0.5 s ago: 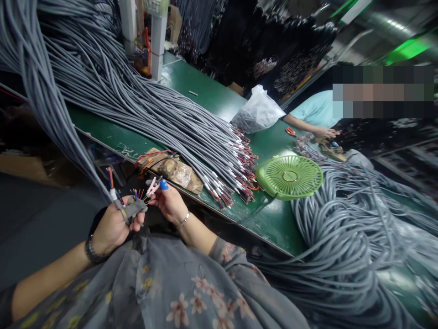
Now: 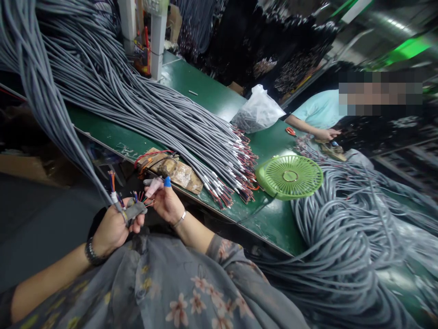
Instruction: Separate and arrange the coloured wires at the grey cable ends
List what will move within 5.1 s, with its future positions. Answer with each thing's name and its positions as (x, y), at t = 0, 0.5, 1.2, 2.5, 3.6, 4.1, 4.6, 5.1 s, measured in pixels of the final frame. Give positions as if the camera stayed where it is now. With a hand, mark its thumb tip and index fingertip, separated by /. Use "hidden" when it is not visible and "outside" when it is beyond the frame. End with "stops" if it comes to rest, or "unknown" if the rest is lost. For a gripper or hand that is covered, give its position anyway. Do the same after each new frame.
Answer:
grey cables with coloured wire ends: (124, 208) (124, 210) (121, 212) (123, 210) (128, 206) (120, 209) (129, 215) (126, 219)
left hand: (148, 207)/(141, 215) (149, 205)/(140, 213) (145, 208)/(138, 214) (143, 206)/(137, 212) (140, 205)/(139, 209) (140, 205)/(137, 212) (147, 217)/(149, 206) (147, 226)/(149, 207)
right hand: (161, 170)/(149, 186) (155, 175)/(147, 187) (158, 172)/(149, 185) (161, 175)/(149, 190) (156, 170)/(147, 182) (161, 179)/(155, 195) (151, 214)/(148, 215) (147, 220)/(147, 223)

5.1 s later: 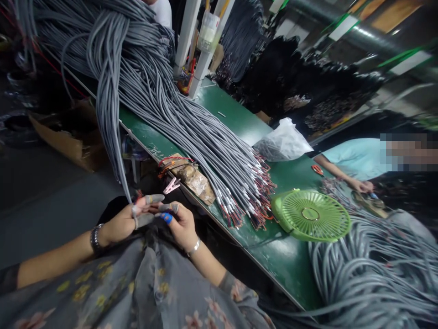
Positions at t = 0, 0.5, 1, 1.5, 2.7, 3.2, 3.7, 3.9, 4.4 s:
grey cables with coloured wire ends: (142, 207) (132, 204) (148, 206) (153, 205) (149, 203) (144, 203) (142, 202) stops
left hand: (158, 218)/(163, 202) (137, 208)/(142, 213) (157, 205)/(157, 210) (168, 215)/(157, 214) (165, 210)/(154, 218) (162, 206)/(153, 209) (159, 206)/(153, 207) (158, 205)/(152, 206) (158, 202)/(150, 204)
right hand: (160, 212)/(158, 216) (167, 208)/(164, 207) (163, 208)/(162, 209) (157, 205)/(162, 201) (155, 197)/(161, 200) (155, 193)/(160, 200) (155, 196)/(161, 202) (154, 196)/(161, 202) (152, 198)/(159, 203)

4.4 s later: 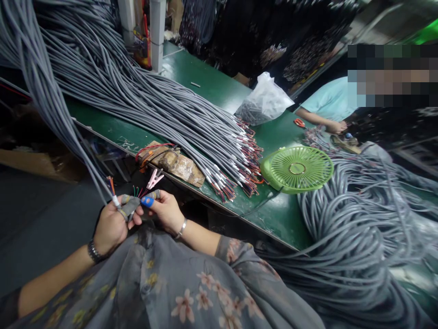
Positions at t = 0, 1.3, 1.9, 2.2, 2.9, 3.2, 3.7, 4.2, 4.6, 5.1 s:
grey cables with coloured wire ends: (124, 206) (120, 204) (125, 196) (130, 195) (124, 202) (126, 197) (128, 197) (123, 201) (128, 199) (121, 203)
left hand: (143, 202)/(136, 205) (137, 202)/(132, 205) (146, 199)/(138, 201) (149, 199)/(142, 202) (146, 201)/(136, 208) (146, 197)/(138, 200) (148, 198)/(140, 203) (146, 198)/(135, 204) (150, 195)/(141, 202) (143, 201)/(135, 204)
right hand: (135, 199)/(147, 201) (147, 190)/(152, 197) (162, 166)/(151, 183) (157, 163)/(149, 175) (153, 170)/(151, 182) (160, 165)/(149, 182) (160, 161)/(148, 176) (155, 170)/(151, 181) stops

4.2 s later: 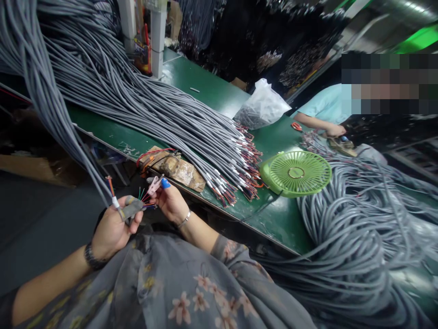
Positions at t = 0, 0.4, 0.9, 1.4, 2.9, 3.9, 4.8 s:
left hand: (147, 204)/(137, 209) (151, 201)/(142, 208) (145, 207)/(136, 210) (148, 203)/(140, 204) (146, 200)/(139, 202) (143, 206)/(135, 210) (149, 212)/(141, 218)

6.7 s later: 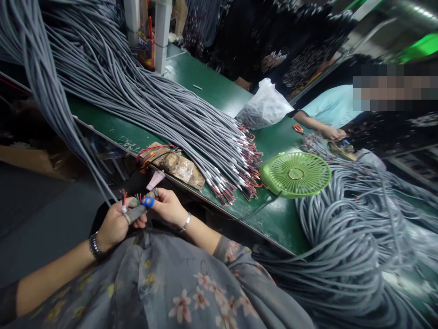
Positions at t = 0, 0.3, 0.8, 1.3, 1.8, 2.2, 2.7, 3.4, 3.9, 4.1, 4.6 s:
grey cables with coloured wire ends: (131, 209) (124, 204) (122, 204) (125, 206) (124, 202) (132, 199) (123, 201) (129, 199) (130, 209) (137, 212) (133, 207)
left hand: (149, 209)/(142, 216) (145, 203)/(137, 206) (142, 202)/(134, 205) (144, 204)/(138, 208) (147, 203)/(138, 205) (153, 200)/(145, 203) (145, 203)/(136, 204) (150, 198)/(140, 200) (151, 210)/(142, 217) (155, 219)/(147, 225) (151, 208)/(144, 211)
right hand: (136, 203)/(148, 202) (141, 202)/(152, 203) (145, 198)/(149, 203) (135, 197)/(146, 198) (161, 168)/(153, 185) (154, 167)/(151, 183) (152, 172)/(151, 184) (157, 168)/(152, 181) (144, 197)/(150, 201) (136, 205)/(146, 204) (143, 204)/(151, 203)

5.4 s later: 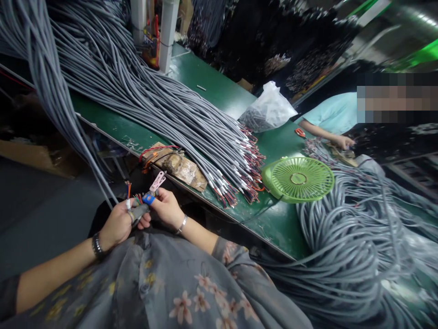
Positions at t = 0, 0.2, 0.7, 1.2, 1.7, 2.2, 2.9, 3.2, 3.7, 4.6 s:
grey cables with coloured wire ends: (133, 207) (129, 205) (127, 205) (128, 206) (130, 199) (136, 198) (132, 201) (133, 198) (129, 204) (133, 199)
left hand: (153, 208)/(144, 211) (149, 206)/(140, 207) (148, 205)/(138, 208) (148, 208)/(140, 210) (147, 198)/(143, 202) (156, 200)/(149, 203) (154, 203)/(145, 204) (154, 201)/(147, 202) (152, 207)/(143, 207) (153, 199)/(144, 202)
right hand: (138, 196)/(149, 199) (139, 196)/(151, 200) (138, 198)/(145, 197) (154, 185)/(160, 193) (159, 174)/(155, 186) (163, 164)/(152, 179) (164, 168)/(153, 184) (161, 163)/(149, 179) (162, 167)/(154, 181) (157, 170)/(152, 181)

